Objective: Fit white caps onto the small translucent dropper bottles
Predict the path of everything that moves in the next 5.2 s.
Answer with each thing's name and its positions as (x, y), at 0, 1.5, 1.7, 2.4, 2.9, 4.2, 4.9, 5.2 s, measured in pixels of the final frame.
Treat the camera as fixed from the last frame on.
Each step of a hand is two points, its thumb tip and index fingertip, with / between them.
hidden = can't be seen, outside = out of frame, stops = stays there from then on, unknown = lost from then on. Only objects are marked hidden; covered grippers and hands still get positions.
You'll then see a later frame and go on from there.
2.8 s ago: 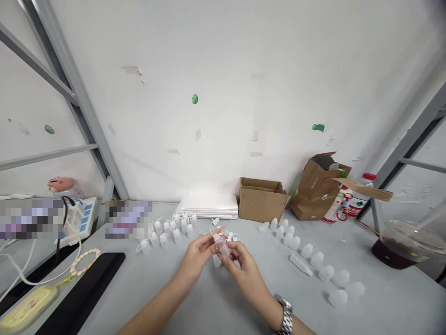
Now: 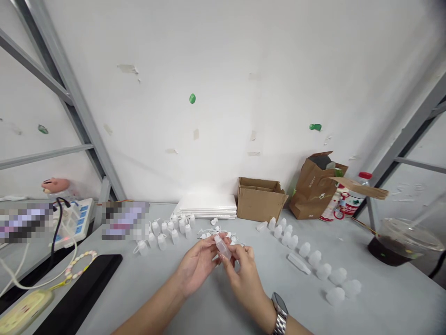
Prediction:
small translucent dropper bottle: (223, 248) (222, 248) (223, 246) (223, 247) (223, 247) (215, 242) (219, 249) (220, 249)
left hand: (213, 242)/(225, 234) (213, 243)/(224, 235) (215, 244)/(226, 232) (215, 240)/(226, 232) (215, 241)/(225, 233) (218, 244)/(220, 231) (224, 252)/(227, 241) (224, 253)/(227, 242)
right hand: (223, 257)/(222, 255) (220, 252)/(222, 256) (223, 249)/(222, 256) (223, 250)/(222, 256) (224, 250)/(222, 256) (232, 241)/(232, 244) (226, 248)/(231, 257) (227, 248)/(232, 256)

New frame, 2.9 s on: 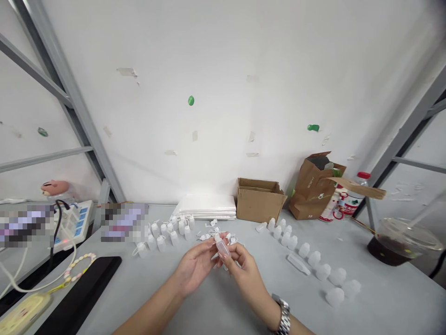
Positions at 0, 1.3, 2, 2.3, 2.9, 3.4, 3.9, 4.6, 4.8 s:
small translucent dropper bottle: (222, 248) (214, 243) (219, 250) (219, 250) (219, 251) (221, 251) (223, 254) (215, 240) (220, 247)
white cap with thin tether: (217, 238) (211, 239) (218, 247) (219, 248) (219, 248) (221, 249) (223, 251) (212, 233) (215, 237)
left hand: (214, 242)/(224, 234) (218, 245)/(219, 232) (223, 253)/(226, 242) (223, 254)/(226, 242) (224, 254)/(227, 244) (226, 255)/(229, 247) (226, 255)/(231, 252) (219, 241)/(221, 232) (219, 243)/(224, 232)
right hand: (223, 251)/(222, 257) (231, 242)/(232, 245) (225, 249)/(230, 258) (226, 249)/(231, 257) (225, 249)/(232, 259) (225, 249)/(233, 260) (229, 249)/(235, 260) (231, 239)/(229, 242) (224, 247)/(218, 259)

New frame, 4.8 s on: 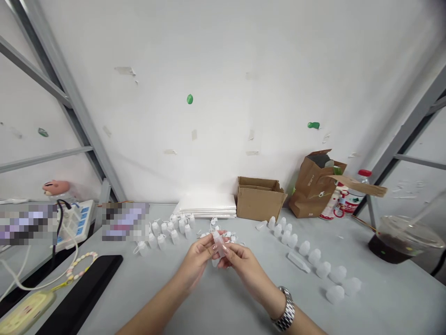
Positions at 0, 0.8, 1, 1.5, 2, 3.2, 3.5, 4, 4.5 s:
left hand: (219, 242)/(224, 231) (219, 244)/(227, 234) (217, 245)/(226, 235) (215, 243)/(226, 236) (215, 242)/(227, 237) (216, 243)/(227, 236) (215, 244)/(227, 237) (215, 243)/(228, 236) (219, 251)/(229, 240)
right hand: (224, 246)/(218, 257) (219, 257)/(220, 257) (221, 256)/(222, 260) (219, 257)/(220, 261) (218, 257)/(219, 261) (219, 257)/(220, 260) (219, 256)/(221, 260) (221, 255)/(221, 258) (216, 256)/(222, 258)

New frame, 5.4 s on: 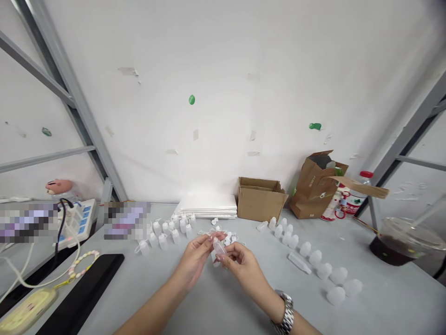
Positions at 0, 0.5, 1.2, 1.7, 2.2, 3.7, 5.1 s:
white cap with thin tether: (215, 241) (216, 240) (217, 240) (197, 229) (205, 234) (214, 239) (218, 242)
left hand: (215, 235)/(221, 234) (218, 236)/(227, 236) (224, 244)/(228, 241) (203, 225)/(209, 225) (207, 227)/(216, 227) (216, 236)/(221, 234) (218, 242)/(226, 231)

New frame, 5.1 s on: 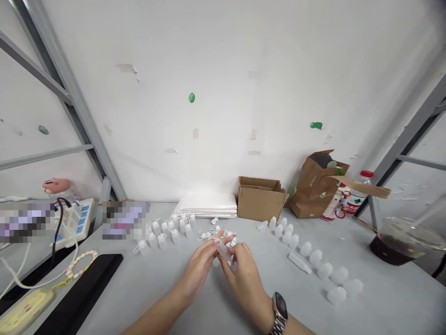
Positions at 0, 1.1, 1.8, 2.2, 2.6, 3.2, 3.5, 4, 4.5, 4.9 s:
left hand: (218, 242)/(226, 230) (215, 242)/(228, 233) (215, 242)/(225, 231) (214, 241)/(226, 232) (214, 241)/(222, 237) (214, 244)/(219, 238) (217, 243)/(226, 228) (215, 238)/(225, 232) (214, 238)/(225, 230) (216, 245)/(224, 234)

